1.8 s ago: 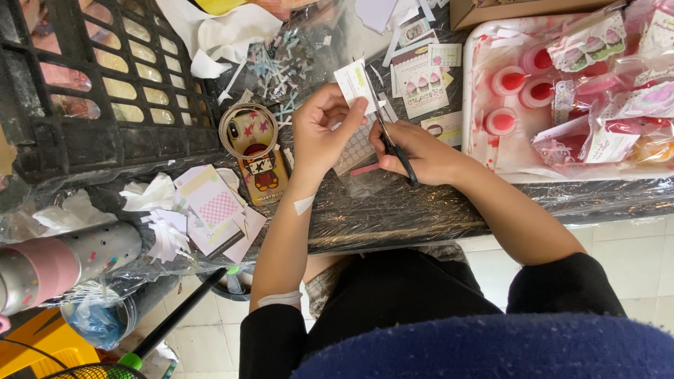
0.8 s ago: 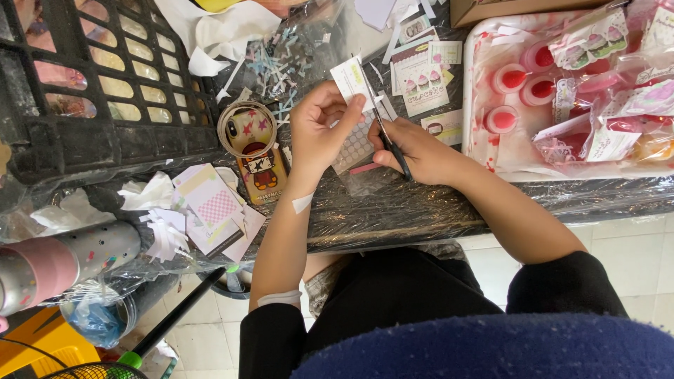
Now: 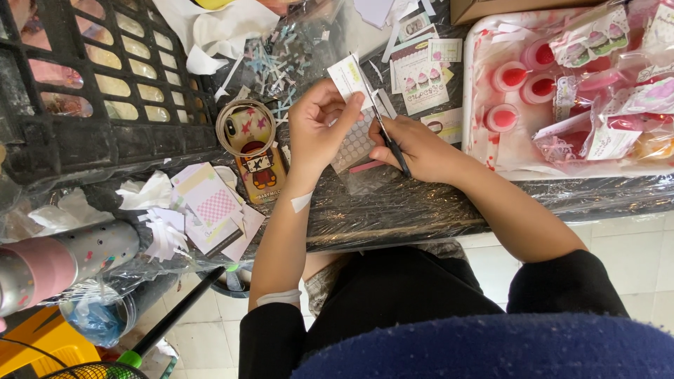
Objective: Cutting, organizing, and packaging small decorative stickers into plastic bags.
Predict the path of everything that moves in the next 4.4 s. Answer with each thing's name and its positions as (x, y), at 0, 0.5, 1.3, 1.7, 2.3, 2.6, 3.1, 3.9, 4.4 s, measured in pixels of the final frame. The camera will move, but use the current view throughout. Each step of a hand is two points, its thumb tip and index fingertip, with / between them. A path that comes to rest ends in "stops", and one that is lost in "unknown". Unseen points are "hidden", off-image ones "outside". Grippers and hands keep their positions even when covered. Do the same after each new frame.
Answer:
small white label with yellow-green stripe: (349, 81) (348, 81) (346, 80) (347, 78) (343, 91) (349, 94) (362, 101) stops
left hand: (359, 98)/(358, 94) (358, 98)/(357, 94) (357, 99)/(355, 93) (357, 99)/(354, 89) (340, 87)/(342, 91) (345, 90)/(349, 90) (360, 96)/(363, 96) (365, 98)/(366, 100) (364, 99)/(365, 101)

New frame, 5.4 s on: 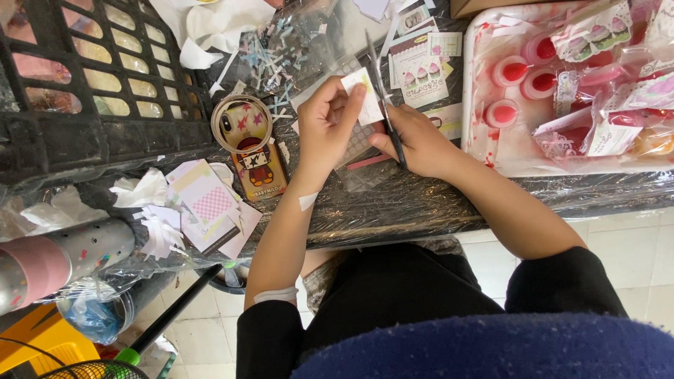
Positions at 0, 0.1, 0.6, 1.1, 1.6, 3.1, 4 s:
black-handled scissors: (384, 109) (390, 103) (398, 107) (407, 92) (402, 103) (387, 119) (423, 91)
small white label with yellow-green stripe: (362, 96) (354, 90) (340, 64) (340, 65) (342, 60) (362, 79) (387, 122)
left hand: (360, 92)/(362, 90) (350, 86)/(354, 81) (331, 78)/(336, 57) (325, 75)/(329, 60) (336, 76)/(337, 64) (364, 97)/(358, 98) (379, 110)/(376, 103)
right hand: (370, 140)/(376, 123) (372, 137)/(381, 124) (378, 134)/(368, 110) (388, 114)/(377, 98) (390, 129)/(378, 121) (381, 162)/(386, 142) (393, 123)/(397, 117)

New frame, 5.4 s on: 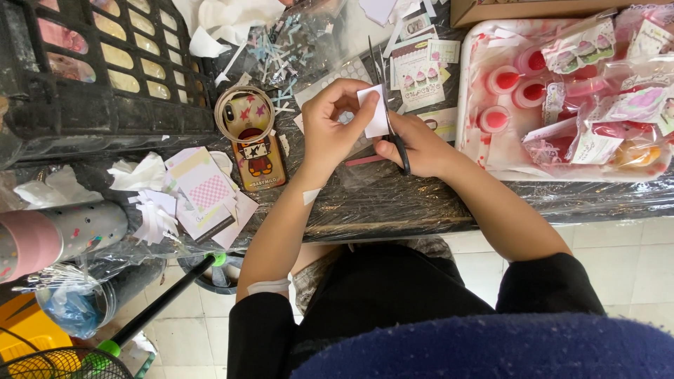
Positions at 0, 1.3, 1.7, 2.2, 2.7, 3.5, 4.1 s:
black-handled scissors: (385, 108) (384, 110) (389, 102) (398, 95) (409, 83) (418, 74) (409, 79)
small white label with yellow-green stripe: (373, 111) (370, 106) (362, 96) (360, 95) (363, 99) (369, 104) (347, 97)
left hand: (374, 98)/(371, 93) (370, 93)/(367, 86) (361, 87)/(359, 78) (359, 100)/(361, 97) (363, 133)/(337, 72) (362, 125)/(359, 45) (344, 108)/(338, 42)
right hand: (375, 148)/(377, 136) (367, 144)/(367, 120) (373, 136)/(381, 127) (376, 121)/(384, 115) (383, 105)/(392, 104) (389, 94)/(390, 90) (380, 103)/(387, 96)

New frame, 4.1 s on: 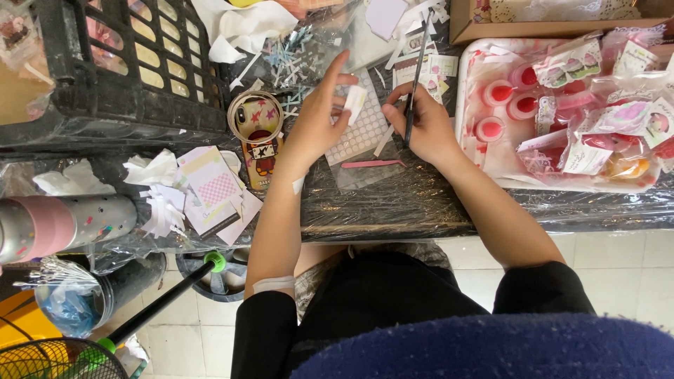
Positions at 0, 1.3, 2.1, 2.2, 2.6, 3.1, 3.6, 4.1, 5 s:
black-handled scissors: (414, 86) (385, 109) (399, 105) (399, 105) (399, 105) (399, 105) (399, 105) (399, 105) (383, 97)
small white label with yellow-green stripe: (355, 103) (340, 108) stops
clear plastic zip bags: (329, 51) (329, 51) (329, 51) (329, 51) (329, 51) (329, 51) (341, 38) stops
left hand: (352, 113)/(348, 51) (327, 88)/(321, 65) (405, 11)/outside (394, 31)/outside (374, 102)/(364, 32) (353, 108)/(346, 66) (355, 105)/(348, 64) (339, 64)/(339, 29) outside
right hand: (386, 109)/(393, 102) (412, 132)/(399, 95) (403, 130)/(395, 100) (402, 128)/(396, 100) (408, 124)/(401, 92) (402, 129)/(397, 95) (401, 125)/(399, 90) (397, 122)/(407, 80) (390, 125)/(402, 92)

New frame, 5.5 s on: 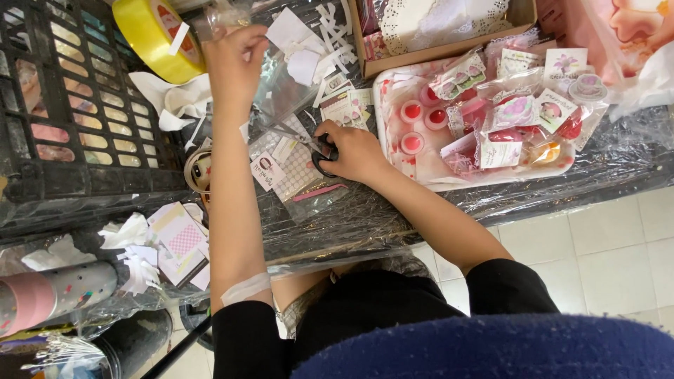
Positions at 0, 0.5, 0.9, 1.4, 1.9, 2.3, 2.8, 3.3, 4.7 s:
black-handled scissors: (309, 142) (306, 145) (305, 147) (300, 153) (288, 170) stops
cupcake picture card: (341, 109) (341, 109) (341, 109) (341, 109) (341, 109) (327, 130) (329, 139) (329, 139) (326, 121)
clear plastic zip bags: (282, 89) (282, 89) (282, 89) (282, 89) (282, 89) (282, 89) (282, 89) (282, 89) (267, 101)
orange plaid paper packet: hidden (240, 44) (247, 48) (249, 53) stops
left hand: (266, 39)/(263, 32) (294, 60)/(283, 61) (301, 65)/(297, 61) (287, 66)/(293, 57) (290, 140)/(291, 132) (254, 159)/(250, 154) (243, 160)/(239, 155) (241, 158)/(234, 160) (276, 117)/(277, 113)
right hand: (312, 165)/(322, 136) (315, 165)/(320, 138) (317, 167)/(317, 139) (321, 171)/(310, 140) (319, 149)/(315, 123) (332, 138)/(328, 123) (344, 134)/(333, 106) (343, 154)/(328, 114) (343, 119)/(340, 111)

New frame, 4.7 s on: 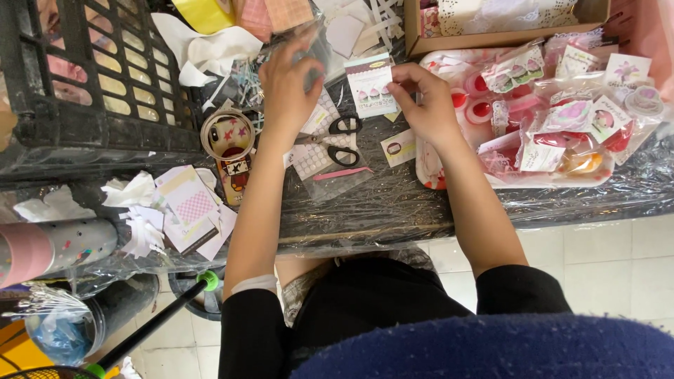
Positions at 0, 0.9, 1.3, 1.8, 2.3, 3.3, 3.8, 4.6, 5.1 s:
cupcake picture card: (372, 87) (371, 76) (374, 74) (376, 74) (376, 75) (357, 106) (302, 74) (357, 128) (352, 119)
small card with oval portrait: (399, 148) (399, 148) (399, 148) (399, 148) (399, 148) (399, 148) (399, 150) (370, 114) (359, 100)
clear plastic zip bags: (314, 55) (324, 39) stops
left hand: (315, 75)/(318, 71) (327, 100)/(330, 89) (290, 86)/(291, 75) (295, 84)/(287, 83) (320, 98)/(312, 92) (346, 116)/(345, 100) (295, 87)/(272, 57) (355, 120)/(354, 122) (346, 111)/(349, 106)
right hand: (390, 88)/(389, 78) (394, 81)/(392, 78) (396, 79)/(393, 74) (398, 79)/(395, 74) (398, 81)/(396, 75) (380, 113)/(377, 100) (402, 160)/(386, 134) (384, 101)/(380, 86) (380, 106)/(379, 98)

